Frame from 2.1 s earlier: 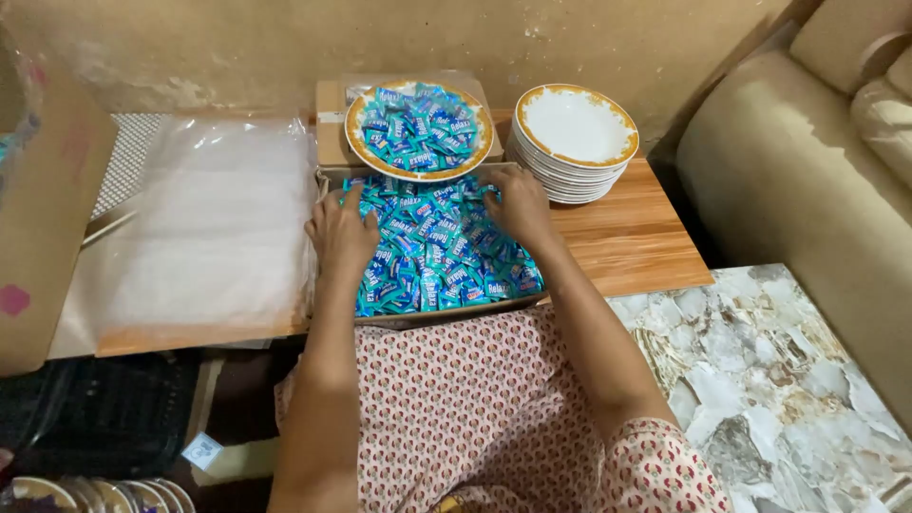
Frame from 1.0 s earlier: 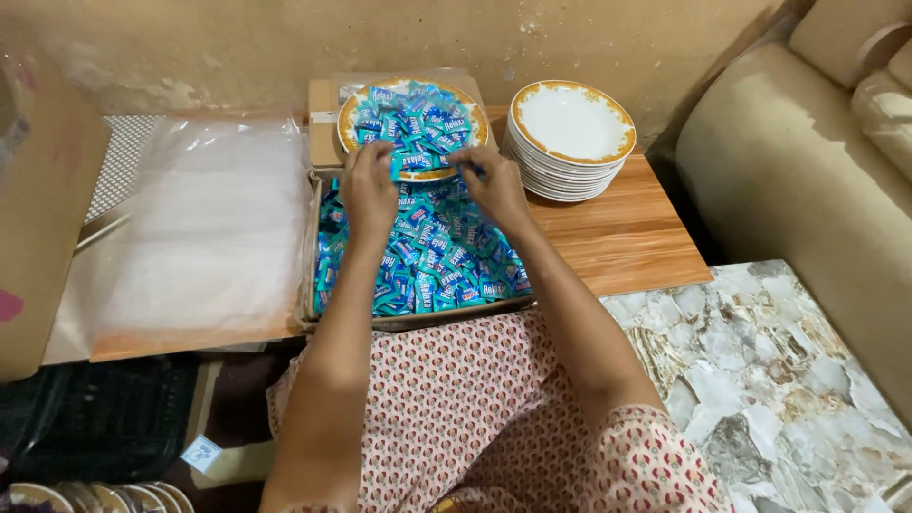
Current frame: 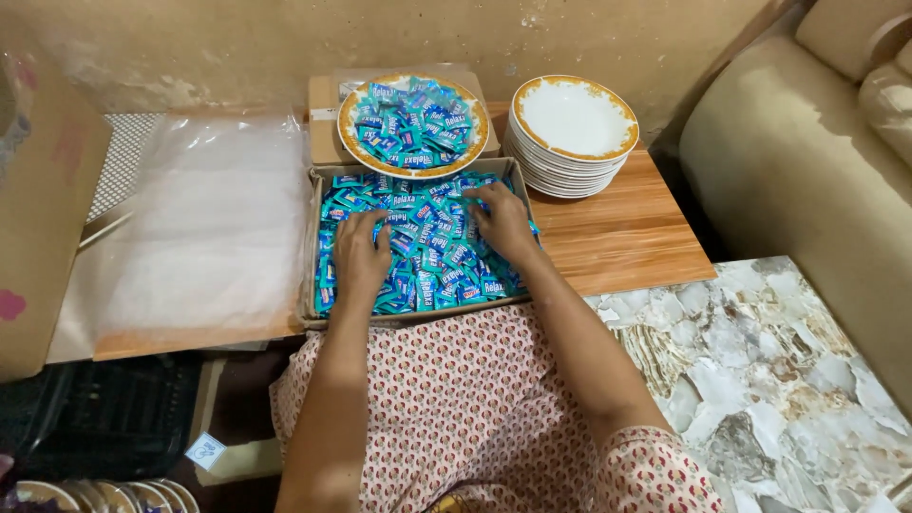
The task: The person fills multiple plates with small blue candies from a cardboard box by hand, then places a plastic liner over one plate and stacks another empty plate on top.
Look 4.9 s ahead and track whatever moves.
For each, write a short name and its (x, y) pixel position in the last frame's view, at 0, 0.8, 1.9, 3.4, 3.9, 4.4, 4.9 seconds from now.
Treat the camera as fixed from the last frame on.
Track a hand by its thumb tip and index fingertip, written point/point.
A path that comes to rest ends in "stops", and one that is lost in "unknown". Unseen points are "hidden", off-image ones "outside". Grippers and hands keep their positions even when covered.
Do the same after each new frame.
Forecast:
left hand: (386, 230)/(387, 214) (341, 221)/(344, 193) (373, 225)/(377, 212) (372, 229)/(380, 210) (360, 196)/(353, 181) (378, 197)/(374, 171) (399, 233)/(385, 208)
right hand: (474, 208)/(462, 194) (475, 210)/(463, 203) (467, 207)/(458, 189) (468, 213)/(463, 196) (474, 183)/(469, 178) (474, 196)/(466, 183) (463, 214)/(456, 201)

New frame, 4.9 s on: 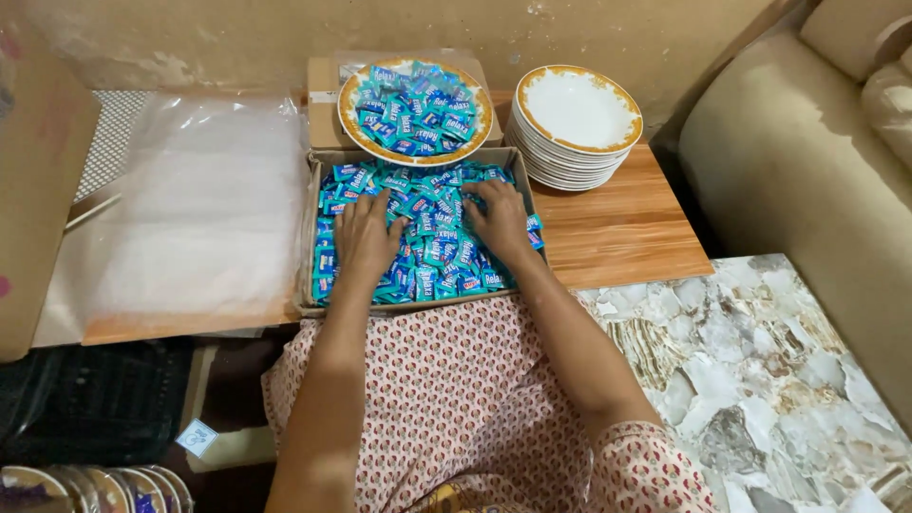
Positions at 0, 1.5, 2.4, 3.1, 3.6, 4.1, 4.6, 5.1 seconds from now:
gold-rimmed plate filled with blue candies: (416, 111) (414, 113) (420, 142) (424, 139) (423, 141) (421, 140) (422, 151) (434, 163)
clear plastic bag: (412, 83) (411, 83) (410, 113) (416, 108) (412, 102) (412, 103) (413, 111) (429, 133)
left hand: (400, 221)/(387, 195) (353, 180)/(348, 162) (346, 107)/(330, 81) (343, 105)/(346, 104) (342, 113)/(317, 106) (341, 121)/(330, 118) (341, 122)/(343, 126) (355, 137)/(361, 137)
right hand: (466, 204)/(460, 190) (468, 138)/(478, 129) (475, 166)/(480, 158) (480, 164)/(485, 155) (483, 161)/(496, 148) (483, 152)/(495, 138) (493, 150)/(495, 148) (506, 148)/(487, 150)

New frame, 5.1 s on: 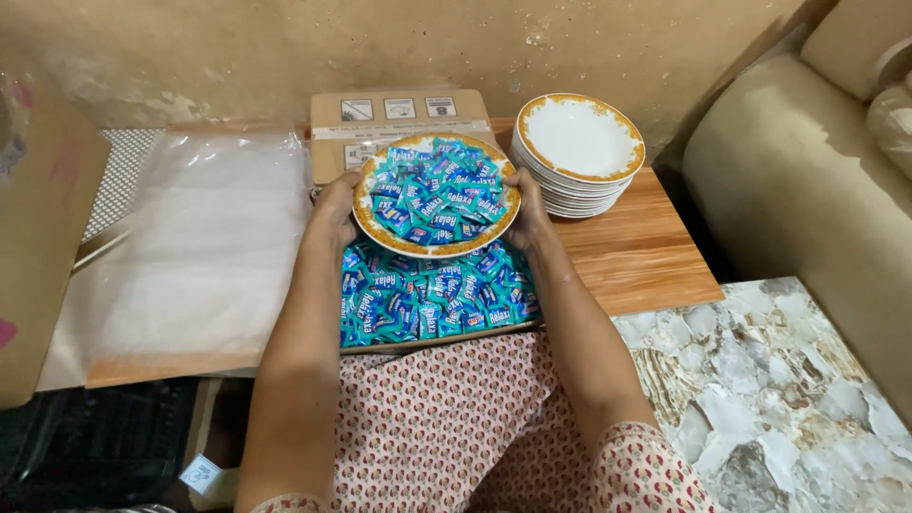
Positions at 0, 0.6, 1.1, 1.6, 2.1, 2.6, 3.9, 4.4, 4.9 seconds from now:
gold-rimmed plate filled with blue candies: (436, 194) (434, 180) (428, 170) (429, 161) (427, 161) (428, 159) (429, 163) stops
clear plastic bag: (430, 164) (429, 154) (425, 147) (427, 141) (424, 140) (425, 141) (428, 144) stops
left hand: (357, 171)/(364, 170) (358, 178)/(366, 185) (348, 172)/(353, 169) (383, 182)/(366, 170) (387, 180)/(351, 149) (394, 185)/(411, 164) (428, 177)/(453, 152) (428, 187)/(457, 163) (423, 189)/(440, 182)
right hand: (508, 177)/(489, 179) (505, 169)/(490, 175) (491, 175)/(501, 162) (487, 177)/(496, 177) (482, 180)/(492, 178) (483, 180)/(493, 178) (483, 173)/(494, 181) (468, 175)/(492, 177) (453, 171)/(487, 175)

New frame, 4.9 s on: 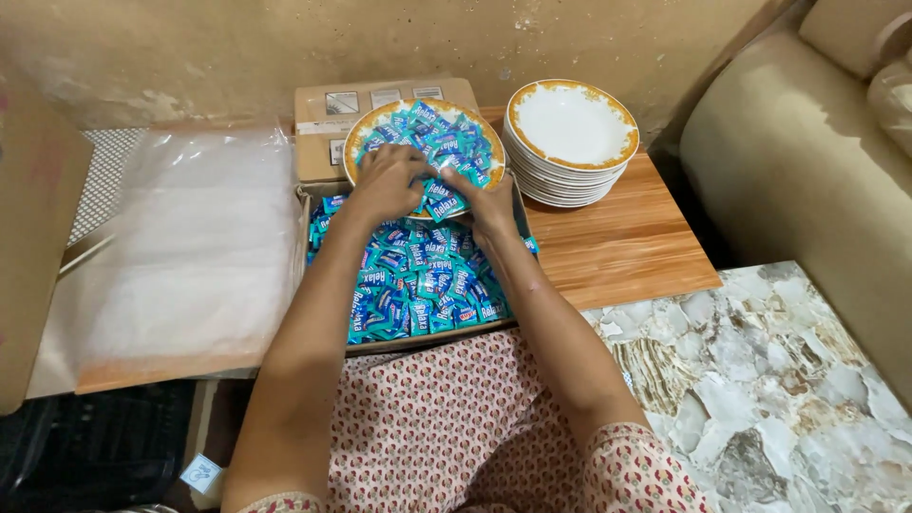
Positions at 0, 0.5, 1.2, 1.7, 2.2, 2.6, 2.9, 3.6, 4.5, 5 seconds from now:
gold-rimmed plate filled with blue candies: (425, 158) (422, 158) (423, 156) (421, 157) (418, 154) (405, 154) (408, 144) (398, 135) (385, 149) (381, 155)
clear plastic bag: (423, 138) (420, 138) (424, 136) (419, 137) (413, 137) (402, 134) (404, 134) (390, 127) (385, 134) (382, 135)
left hand: (414, 185)/(432, 177) (405, 175)/(410, 174) (400, 149)/(405, 144) (400, 151)/(406, 148) (349, 168)/(319, 148) (343, 163)/(332, 153) (360, 181)/(355, 166) (372, 208)/(357, 188) (386, 211)/(346, 168) (350, 191)/(352, 171)
right hand: (444, 166)/(480, 169) (441, 176)/(481, 171) (443, 170)/(478, 169) (435, 183)/(477, 170) (448, 183)/(478, 169) (467, 175)/(477, 168) (462, 177)/(474, 169) (449, 172)/(475, 159) (442, 199)/(453, 168) (415, 187)/(381, 175)

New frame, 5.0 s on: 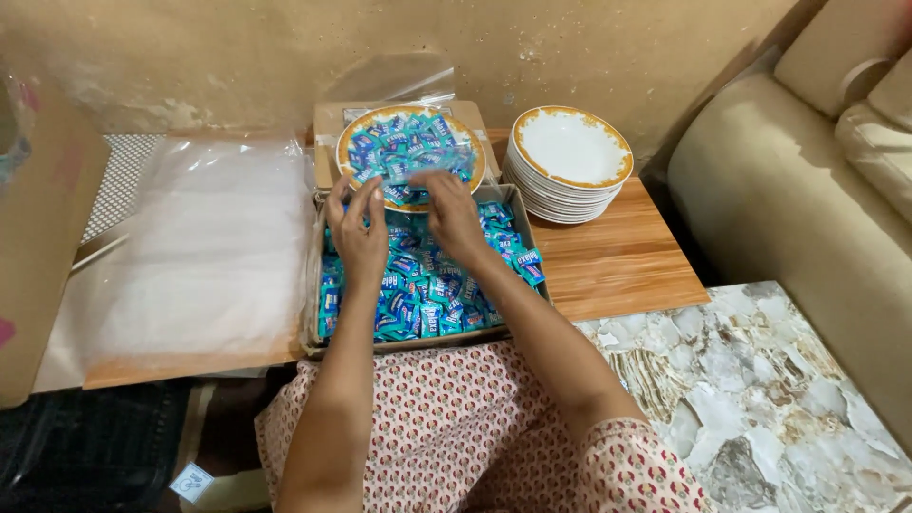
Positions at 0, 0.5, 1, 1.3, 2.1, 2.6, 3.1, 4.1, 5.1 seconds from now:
gold-rimmed plate filled with blue candies: (410, 158) (410, 158) (409, 150) (398, 138) (386, 143) (391, 140) (422, 159) (423, 166) (497, 195)
clear plastic bag: (409, 143) (409, 148) (410, 169) (403, 173) (395, 194) (402, 182) (424, 208) (429, 222) (496, 205)
left hand: (376, 192)/(379, 174) (370, 220)/(361, 190) (361, 233)/(371, 210) (362, 260)/(372, 233) (332, 285)/(305, 227) (341, 179)/(322, 175) (367, 223)/(347, 182) (367, 170)/(353, 153) (422, 191)/(408, 171)
right hand: (435, 192)/(405, 179) (432, 209)/(417, 200) (403, 197)/(389, 188) (371, 188)/(369, 176) (505, 269)/(492, 266) (489, 171)/(492, 173) (505, 172)/(514, 171) (494, 174)/(494, 166) (508, 222)/(475, 211)

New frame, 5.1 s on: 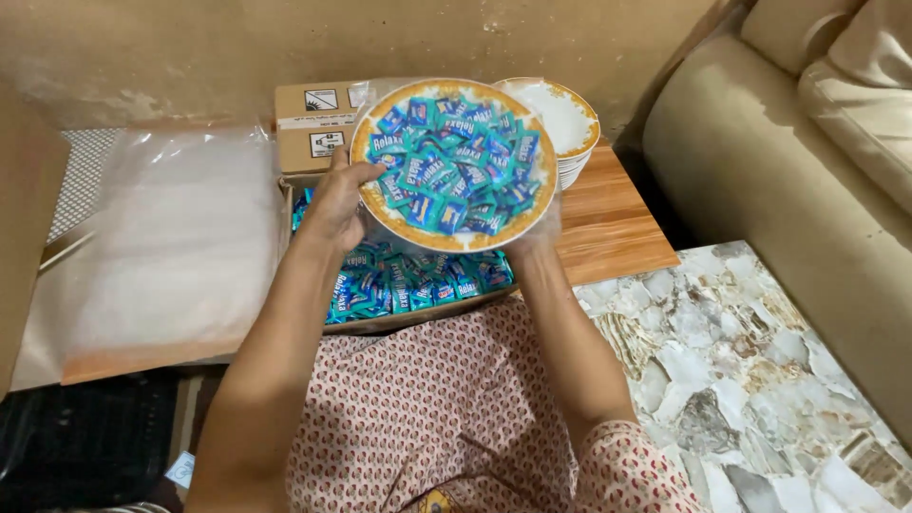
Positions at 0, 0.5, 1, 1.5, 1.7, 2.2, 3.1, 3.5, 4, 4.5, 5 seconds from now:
gold-rimmed plate filled with blue candies: (453, 165) (539, 186) (662, 188) (708, 245) (700, 247) (723, 241) (744, 228) (713, 224) stops
clear plastic bag: (453, 175) (551, 186) (680, 183) (712, 239) (703, 242) (725, 237) (746, 225) (711, 221) stops
empty white gold-rimmed plate: (549, 118) (549, 118) (549, 118) (549, 118) (549, 118) (549, 118) (549, 118) (549, 118) (514, 81) (532, 89) (490, 44)
left hand: (379, 167)/(365, 148) (434, 150)/(448, 162) (584, 149)/(593, 154) (653, 223)/(647, 212) (655, 233)/(651, 222) (662, 243)/(638, 221) (700, 203)/(684, 204) (600, 113)/(592, 114) (475, 90)/(458, 76) (483, 102)/(473, 82) (433, 74)/(426, 51)
right hand: (465, 191)/(434, 184) (597, 184)/(554, 168) (722, 199)/(693, 188) (749, 251)/(745, 255) (741, 255)/(742, 259) (753, 268)/(764, 254) (773, 267)/(780, 259) (744, 164)/(757, 147) (552, 104)/(563, 89) (558, 125)/(576, 118) (537, 77)/(554, 62)

